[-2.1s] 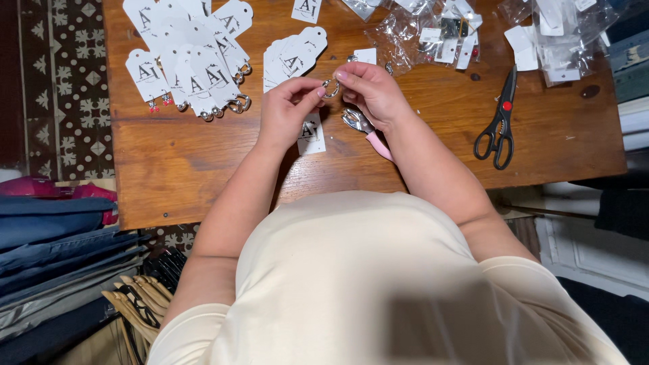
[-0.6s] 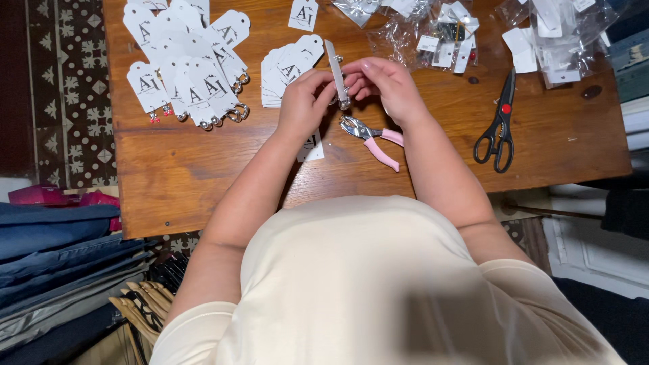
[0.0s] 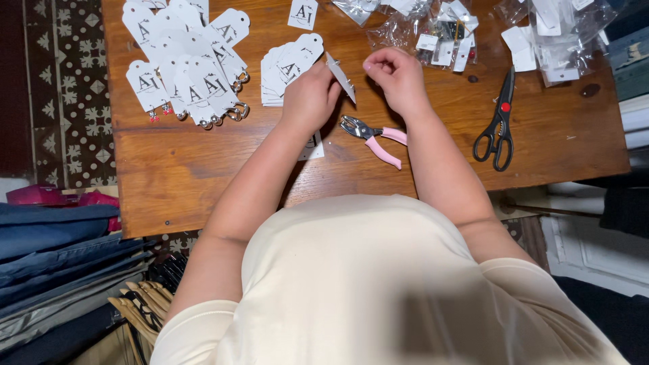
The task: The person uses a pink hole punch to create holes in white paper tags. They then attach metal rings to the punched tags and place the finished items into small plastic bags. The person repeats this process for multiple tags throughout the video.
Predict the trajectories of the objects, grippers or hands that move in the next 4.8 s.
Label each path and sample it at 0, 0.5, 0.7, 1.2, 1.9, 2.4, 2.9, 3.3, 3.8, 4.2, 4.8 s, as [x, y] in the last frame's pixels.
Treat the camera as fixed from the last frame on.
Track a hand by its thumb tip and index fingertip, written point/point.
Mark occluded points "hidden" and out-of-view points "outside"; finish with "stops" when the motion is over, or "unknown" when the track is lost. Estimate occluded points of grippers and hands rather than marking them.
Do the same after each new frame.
white rectangular earring card: [341, 78] [357, 64] [352, 59] [353, 57] [363, 53] [363, 53] [363, 53] [359, 55] [351, 63] [358, 64] [370, 74]
silver hoop earring: hidden [355, 83] [352, 82] [353, 81] [350, 88] [333, 88] hidden hidden hidden hidden hidden
fanned stack of white logo tags: [288, 67] [288, 67] [288, 67] [288, 67] [306, 55] [301, 58] [289, 51] [296, 55] [286, 63] stops
left hand: [337, 82]/[336, 77] [350, 71]/[343, 80] [350, 72]/[344, 79] [351, 70]/[346, 78] [306, 58]/[304, 55] [300, 84]/[273, 42] [290, 83]/[270, 56] [299, 82]/[277, 59] [325, 68]/[335, 46] [339, 81]/[343, 73] [344, 77]/[344, 74]
right hand: [365, 65]/[365, 64] [363, 69]/[362, 64] [362, 68]/[360, 65] [363, 70]/[361, 66] [346, 81]/[347, 78] [331, 105]/[325, 79] [309, 64]/[307, 51] [356, 63]/[370, 38] [356, 68]/[352, 58] [353, 69]/[354, 49] [368, 65]/[365, 58]

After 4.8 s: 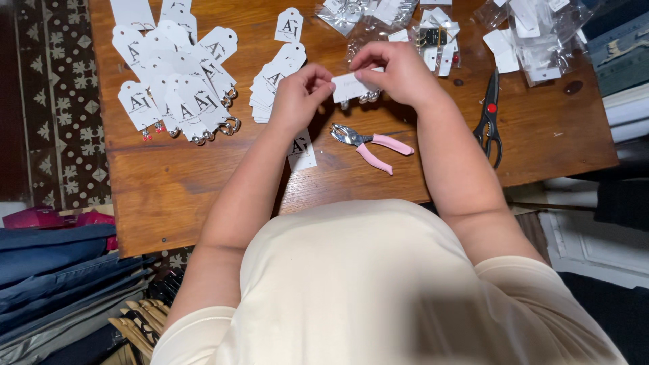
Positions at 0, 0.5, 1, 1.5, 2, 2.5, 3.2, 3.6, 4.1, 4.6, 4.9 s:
white rectangular earring card: [355, 85] [344, 101] [355, 106] [354, 108] [351, 122] [340, 121] [340, 121] [340, 121] [332, 74] [323, 63] [338, 65]
clear plastic bag with white sticker: [377, 35] [370, 49] [344, 69] [351, 68] [359, 84] [359, 43] [353, 51] [381, 32] [379, 44] stops
left hand: [333, 87]/[333, 85] [318, 103]/[318, 103] [346, 113]/[352, 101] [352, 117]/[350, 101] [338, 120]/[343, 117] [313, 78]/[314, 67] [321, 71]/[328, 66] [333, 104]/[328, 77] [309, 75]/[311, 77] [299, 64]/[303, 72] [313, 77]/[318, 78]
right hand: [355, 75]/[352, 68] [373, 90]/[375, 86] [369, 106]/[368, 91] [400, 70]/[399, 64] [371, 70]/[379, 53] [385, 39]/[394, 41] [389, 52]/[401, 55] [414, 26]/[425, 35] [432, 34]/[436, 31] [368, 75]/[364, 66] [331, 107]/[325, 91]

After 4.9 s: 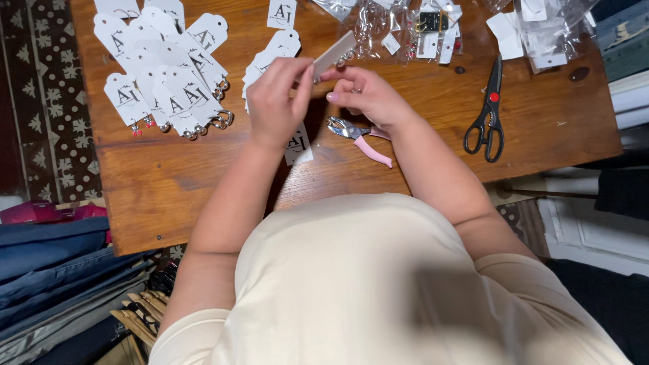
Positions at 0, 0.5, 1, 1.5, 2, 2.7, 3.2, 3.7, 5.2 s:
white rectangular earring card: [334, 54] [354, 107] [339, 79] [299, 61] [315, 73] [325, 79] [320, 91] stops
silver ball earring: hidden hidden [341, 94] [369, 80] [394, 49] [402, 75] [354, 102] [350, 104] [368, 105]
silver ball earring: [314, 88] [317, 95] [319, 102] [298, 91] [313, 98] hidden hidden hidden [325, 110]
left hand: [307, 67]/[313, 67] [339, 125]/[342, 124] [315, 81]/[318, 79] [275, 64]/[281, 64] [298, 76]/[300, 73] [323, 89]/[322, 80] [344, 106]/[344, 105] [340, 107]/[340, 108] [347, 18]/[352, 18]
right hand: [328, 98]/[321, 80] [338, 105]/[331, 90] [344, 118]/[347, 107] [356, 92]/[367, 75] [388, 58]/[390, 50] [390, 82]/[394, 73] [351, 112]/[351, 102] [349, 113]/[350, 105] [364, 17]/[362, 10]

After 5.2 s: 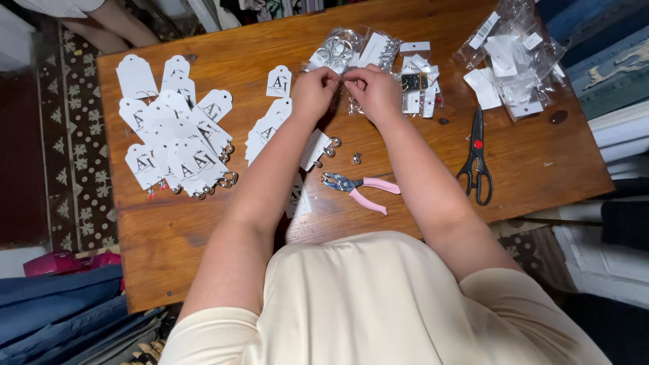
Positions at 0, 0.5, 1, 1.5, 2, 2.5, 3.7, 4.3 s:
white logo tag with brown back: [298, 198] [298, 198] [298, 198] [298, 198] [298, 198] [291, 199] [287, 206] [299, 229]
clear plastic bag with white sticker: [355, 96] [351, 100] [349, 105] stops
silver ball earring: [357, 158] [357, 158] [357, 158] [357, 158] [356, 157] [325, 183] [320, 208] [323, 215]
left hand: [333, 82]/[338, 82] [334, 83]/[338, 85] [323, 92]/[320, 79] [320, 85]/[320, 89] [288, 142]/[283, 150] [293, 209]/[281, 185] [288, 194]/[287, 188] [325, 218]/[319, 208]
right hand: [347, 82]/[345, 76] [340, 79]/[340, 74] [357, 101]/[356, 99] [369, 150]/[364, 145] [355, 161]/[363, 159] [336, 193]/[330, 179] [322, 212]/[320, 204] [319, 218]/[328, 219]

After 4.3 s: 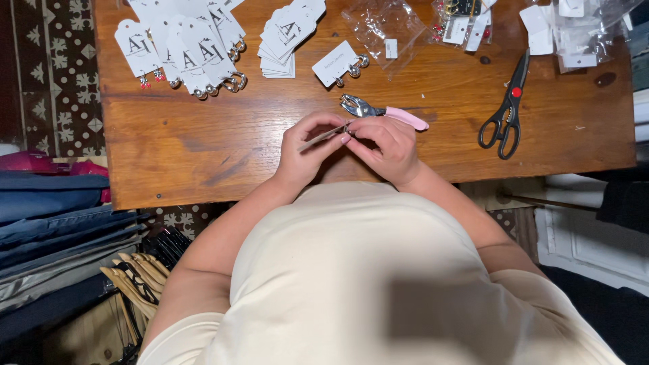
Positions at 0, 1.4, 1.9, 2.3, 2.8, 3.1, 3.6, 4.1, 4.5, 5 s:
white logo tag with brown back: [323, 137] [342, 149] [356, 158] [360, 160] [359, 159] [356, 163] [355, 168] [352, 173] [349, 129] [303, 105]
silver ball earring: [349, 130] hidden hidden hidden hidden hidden hidden [353, 138] [346, 153] [323, 132]
left hand: [349, 136]/[343, 124] [335, 130]/[347, 126] [339, 142]/[354, 133] [340, 145]/[357, 133] [341, 144]/[357, 133] [342, 143]/[356, 136] [353, 150]/[358, 147] [353, 149]/[352, 149] [345, 147]/[338, 144] [304, 128]/[308, 130]
right hand: [344, 134]/[354, 135] [399, 83]/[403, 86] [365, 118]/[359, 116] [360, 120]/[354, 120] [363, 120]/[360, 119] [363, 122]/[359, 123] [364, 136]/[364, 133] [356, 149]/[358, 139] [350, 139]/[353, 137] [387, 51]/[384, 48]

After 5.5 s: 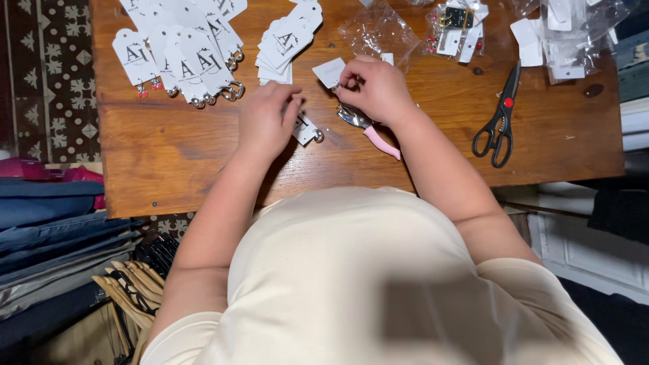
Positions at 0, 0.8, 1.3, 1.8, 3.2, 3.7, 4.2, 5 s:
white rectangular earring card: [330, 72] [345, 67] [347, 70] [344, 63] [369, 85] stops
white logo tag with brown back: [302, 127] [302, 127] [302, 127] [302, 127] [293, 119] [294, 125] [288, 119] [294, 107]
silver ball earring: [335, 89] [347, 78] [350, 79] [354, 68] [316, 135] [321, 132] stops
left hand: [297, 99]/[299, 91] [337, 78]/[341, 72] [339, 80]/[341, 78] [318, 77]/[322, 76] [302, 134]/[305, 133] [305, 131]/[311, 128] [310, 131]/[314, 128] [311, 124]/[314, 122]
right hand: [342, 91]/[344, 86] [346, 83]/[346, 73] [347, 87]/[348, 77] [353, 74]/[351, 66] [318, 140]/[315, 132] [319, 134]/[316, 128] [323, 121]/[320, 114] [320, 120]/[322, 112]

